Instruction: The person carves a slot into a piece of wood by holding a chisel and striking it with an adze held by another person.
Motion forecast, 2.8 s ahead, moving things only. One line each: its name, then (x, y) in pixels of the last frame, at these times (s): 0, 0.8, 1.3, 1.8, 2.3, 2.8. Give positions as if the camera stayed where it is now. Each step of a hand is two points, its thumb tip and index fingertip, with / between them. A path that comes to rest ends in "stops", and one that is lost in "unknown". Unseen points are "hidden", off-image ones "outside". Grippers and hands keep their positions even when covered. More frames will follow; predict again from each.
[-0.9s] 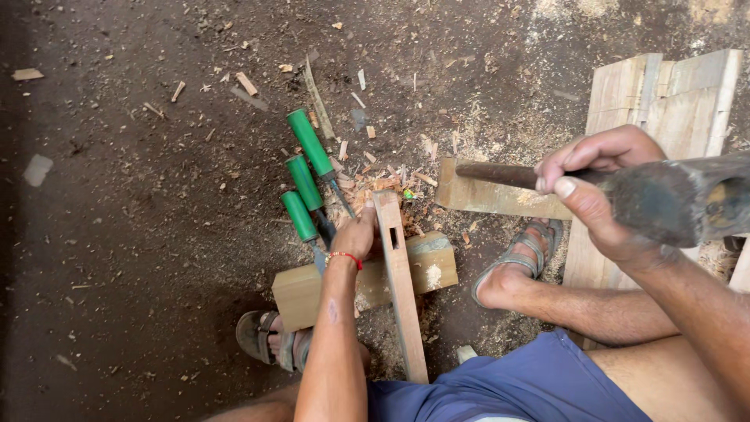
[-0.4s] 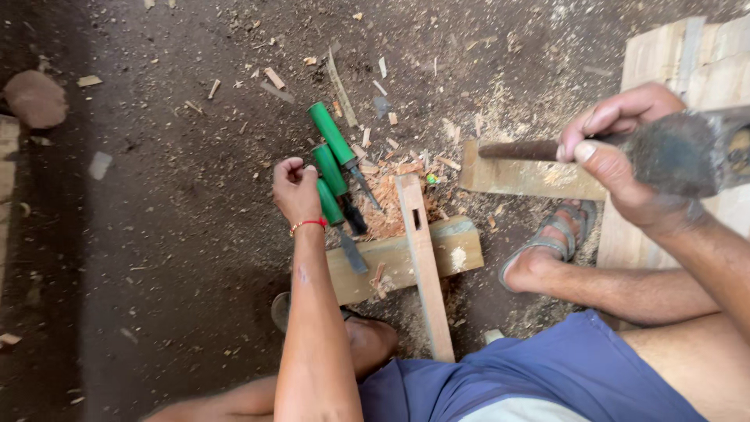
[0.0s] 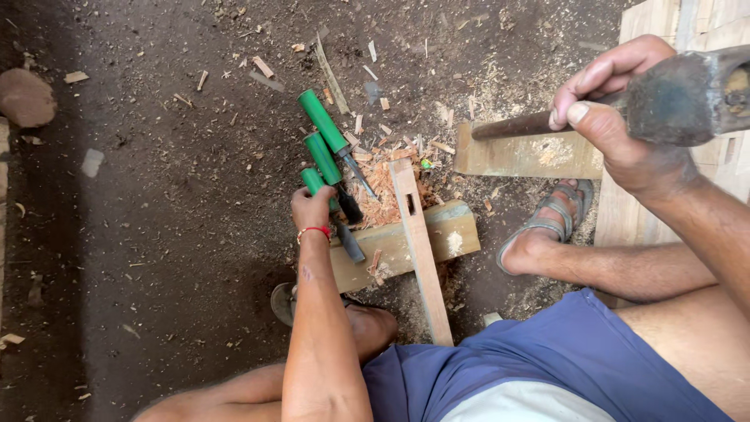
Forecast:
adze with steel head and dark wooden handle: (656, 103) (705, 150) (612, 169) (525, 230) (504, 242) (647, 176)
green-handled chisel: (332, 213) (409, 184) (422, 205) (413, 208) (415, 198) (416, 183)
left hand: (329, 186)/(312, 187) (455, 190)/(434, 178) (451, 218)/(442, 193) (450, 223)/(438, 203) (443, 226)/(435, 205) (442, 192)/(423, 150)
right hand: (577, 107)/(602, 85) (529, 217)/(545, 157) (503, 229)/(507, 197) (462, 227)/(481, 213) (444, 245)/(457, 219) (519, 258)/(497, 211)

